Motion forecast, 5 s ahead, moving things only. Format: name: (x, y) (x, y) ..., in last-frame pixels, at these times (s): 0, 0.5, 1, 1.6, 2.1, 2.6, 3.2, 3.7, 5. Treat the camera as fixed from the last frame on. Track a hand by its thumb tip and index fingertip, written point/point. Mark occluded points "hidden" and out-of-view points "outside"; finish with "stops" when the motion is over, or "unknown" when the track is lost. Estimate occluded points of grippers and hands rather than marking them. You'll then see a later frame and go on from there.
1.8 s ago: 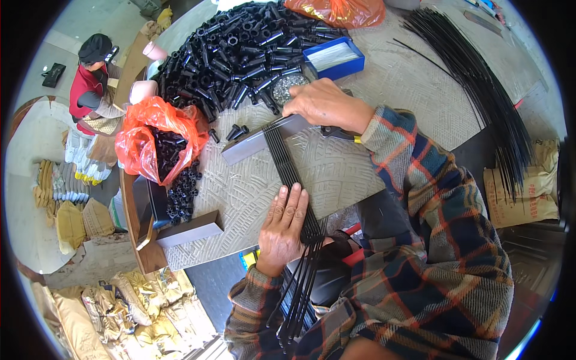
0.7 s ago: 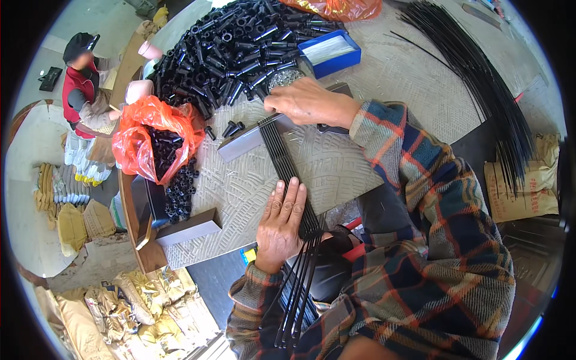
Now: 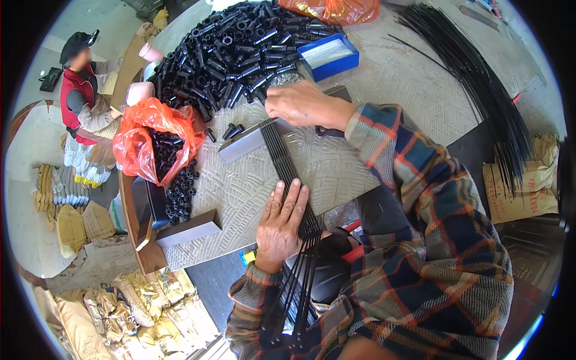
bundle of black umbrella ribs: (301, 207) (298, 197) (308, 271) (307, 266) (302, 269) (300, 271) (296, 259) (304, 250) (319, 227)
thin metal wire: hidden (326, 48) (308, 273) (304, 255) (303, 252) (302, 255) (307, 269) hidden hidden
left hand: (327, 230)/(305, 187) (313, 211)/(301, 179) (307, 262)/(298, 232) (309, 253)/(305, 230) (309, 257)/(306, 230) (310, 256)/(306, 229) (326, 268)/(312, 239) (329, 238)/(314, 201) (347, 269)/(339, 255)
right hand: (275, 114)/(276, 112) (320, 52)/(319, 52) (356, 245)/(324, 273) (346, 231)/(315, 267) (344, 228)/(310, 259) (348, 234)/(313, 266) (341, 258)/(326, 266) (308, 301)/(296, 303) (343, 271)/(335, 261)

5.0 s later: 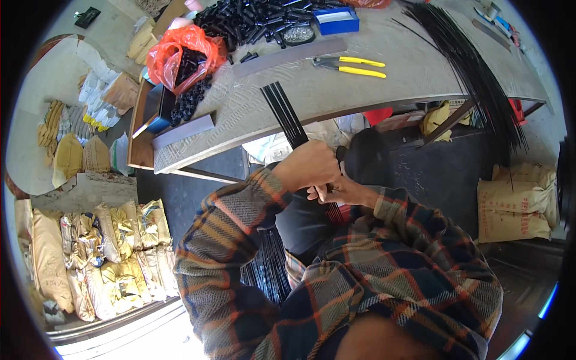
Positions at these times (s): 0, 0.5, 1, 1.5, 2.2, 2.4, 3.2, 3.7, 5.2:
bundle of black umbrella ribs: (304, 148) (303, 202) (304, 179) (300, 181) (313, 193) (311, 199) (328, 202) (323, 203) (319, 202)
black plastic runner tube: hidden hidden hidden hidden (299, 100) (296, 112) (307, 121) (300, 128) (330, 147)
small black plastic notch cap: hidden hidden hidden hidden (282, 120) (279, 134) (293, 146) (286, 151) (277, 157)
thin metal wire: hidden hidden hidden (277, 147) (293, 142) (288, 150) (298, 160) (288, 165) (292, 154)
thin metal wire: hidden (282, 204) (280, 176) (279, 150) (299, 145) (296, 152) (313, 157) (306, 160) (299, 156)
left hand: (323, 193)/(318, 173) (297, 205)/(321, 198) (289, 150)/(301, 154) (289, 147)/(301, 150) (279, 153)/(302, 149) (284, 158)/(296, 155) (305, 171)/(292, 160) (304, 171)/(291, 159) (296, 172)/(280, 162)
right hand: (319, 208)/(314, 199) (334, 229)/(312, 215) (291, 31)/(284, 26) (250, 35)/(252, 36) (280, 118)/(270, 116) (281, 128)/(274, 127) (283, 151)/(283, 147) (283, 155)/(282, 149) (310, 145)/(300, 141)

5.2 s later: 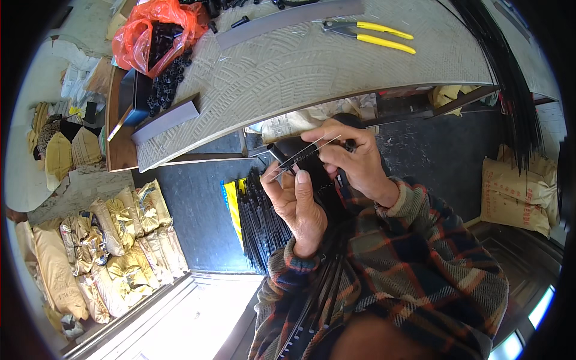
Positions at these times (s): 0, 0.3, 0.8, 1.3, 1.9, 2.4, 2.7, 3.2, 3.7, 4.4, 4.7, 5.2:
bundle of black umbrella ribs: (333, 211) (334, 211) (329, 209) (330, 212) (329, 213) (331, 218) (332, 224) (329, 223) (328, 222) (329, 225) (328, 225) (323, 219)
black plastic runner tube: (349, 146) (357, 146) (339, 164) (327, 174) (330, 178) (330, 168) (328, 113) (284, 138) (283, 144) (278, 148) (275, 146) (248, 163)
small black plastic notch cap: (279, 156) (281, 154) (276, 162) (271, 165) (276, 169) (280, 162) (303, 156) (304, 166) (304, 166) hidden hidden hidden
thin metal wire: (299, 153) (297, 155) (303, 156) (295, 163) (296, 164) (296, 158) (323, 154) (319, 158) (319, 157) (310, 156) (307, 156) (289, 160)
thin metal wire: (308, 155) (306, 157) (311, 158) (302, 165) (302, 166) (300, 161) (327, 157) (324, 160) (323, 158) (315, 158) (311, 158) (294, 163)
left hand: (305, 174)/(283, 161) (300, 173)/(283, 161) (293, 183)/(274, 172) (279, 182)/(278, 167) (278, 185)/(285, 171) (287, 178)/(290, 163) (304, 175)/(301, 152) (306, 177)/(299, 159) (305, 177)/(297, 155) (304, 177)/(291, 158) (290, 181)/(286, 161) (263, 193)/(269, 164)
right hand: (324, 144)/(309, 135) (326, 142)/(312, 141) (305, 181)/(307, 176) (299, 183)/(297, 165) (298, 190)/(295, 180) (304, 181)/(299, 171) (356, 62)/(311, 103) (282, 158)/(256, 126) (289, 163)/(249, 132) (285, 168)/(247, 142) (289, 184)/(271, 101) (291, 188)/(291, 184)

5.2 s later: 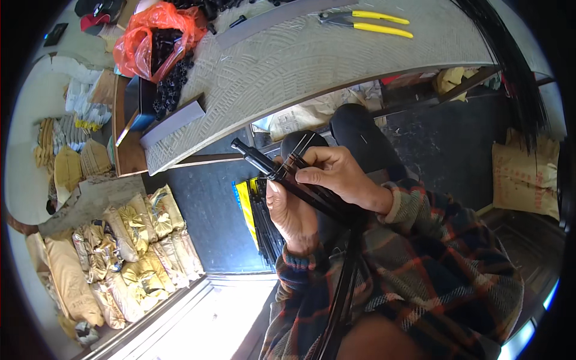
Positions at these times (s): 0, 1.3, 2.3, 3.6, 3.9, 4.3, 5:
bundle of black umbrella ribs: (333, 209) (303, 178) (278, 202) (279, 211) (274, 216) (285, 219) (296, 173)
black plastic runner tube: (255, 157) (268, 131) (235, 187) (239, 205) (239, 218) (256, 223) (298, 163)
thin metal wire: (295, 151) (318, 142) (272, 178) (271, 192) (274, 205) (281, 198) (319, 154)
thin metal wire: (301, 154) (327, 144) (275, 179) (275, 194) (276, 207) (284, 204) (324, 160)
left hand: (271, 186)/(276, 158) (268, 215)/(259, 141) (265, 198)/(249, 178) (254, 218)/(256, 186) (258, 225)/(270, 194) (273, 232)/(280, 200) (327, 160)/(322, 162)
right hand: (299, 179)/(299, 175) (304, 169)/(302, 157) (271, 197)/(267, 179) (279, 203)/(278, 194) (283, 217)/(285, 203) (289, 213)/(286, 186) (369, 29)/(378, 19)

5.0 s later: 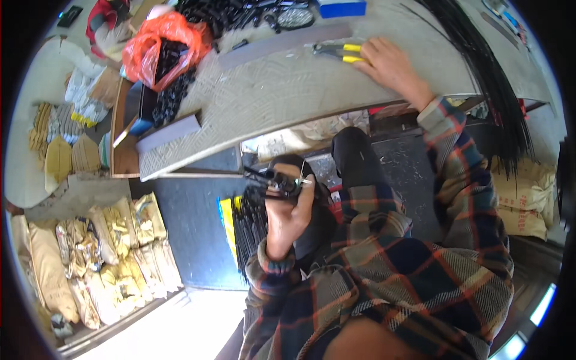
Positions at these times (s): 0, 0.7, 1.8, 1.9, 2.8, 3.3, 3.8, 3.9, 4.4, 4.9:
bundle of black umbrella ribs: (279, 191) (286, 218) (293, 252) (303, 257) (293, 232) (284, 228) (259, 238) (256, 238) (260, 230) (250, 233)
yellow-handled pliers: (353, 53) (344, 176) (356, 209) (369, 224) (347, 192) (333, 197) (312, 186) (310, 189) (301, 177) (310, 173)
black plastic runner tube: (282, 182) (290, 212) (298, 239) (312, 242) (297, 220) (288, 219) (255, 232) (253, 231) (255, 222) (244, 227)
left hand: (308, 181)/(303, 183) (313, 206)/(301, 203) (337, 251)/(323, 209) (337, 252)/(334, 211) (333, 229)/(313, 195) (328, 219)/(296, 187) (297, 217)/(252, 179) (294, 215)/(243, 182) (300, 210)/(249, 176) (291, 210)/(242, 176)
right hand: (359, 62)/(368, 53) (345, 151)/(333, 145) (375, 203)/(364, 182) (398, 237)/(373, 217) (380, 191)/(360, 182) (338, 204)/(338, 195) (318, 175)/(301, 166) (321, 183)/(303, 174) (293, 211)/(292, 186) (319, 172)/(306, 160)

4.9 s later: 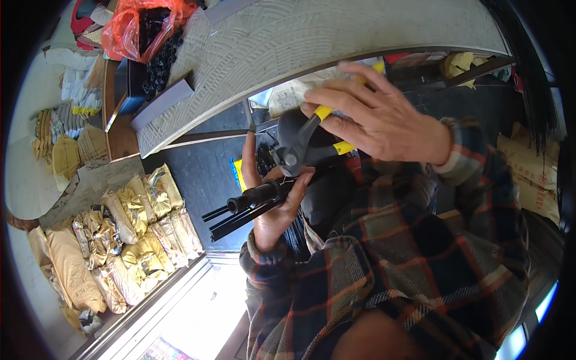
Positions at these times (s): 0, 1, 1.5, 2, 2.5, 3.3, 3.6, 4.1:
bundle of black umbrella ribs: (259, 205) (280, 212) (275, 202) (271, 184) (257, 176) (271, 182) (274, 164) (283, 168)
yellow-handled pliers: (328, 130) (371, 181) (355, 147) (373, 158) (338, 158) (340, 154) outside outside
black plastic runner tube: (252, 198) (287, 199) (278, 188) (281, 165) (257, 153) (251, 162) (256, 157) (285, 154)
left hand: (307, 174)/(245, 137) (322, 202)/(310, 156) (314, 195)/(301, 154) (270, 189)/(313, 142) (252, 182)/(295, 144) (247, 178)/(285, 141) (247, 177)/(275, 136) (280, 160)/(304, 133)
right hand: (339, 129)/(322, 114) (384, 168)/(365, 143) (382, 146)/(364, 131) (396, 173)/(393, 163) (350, 182)/(350, 171) (346, 166)/(333, 136) (324, 34)/(331, 27) outside

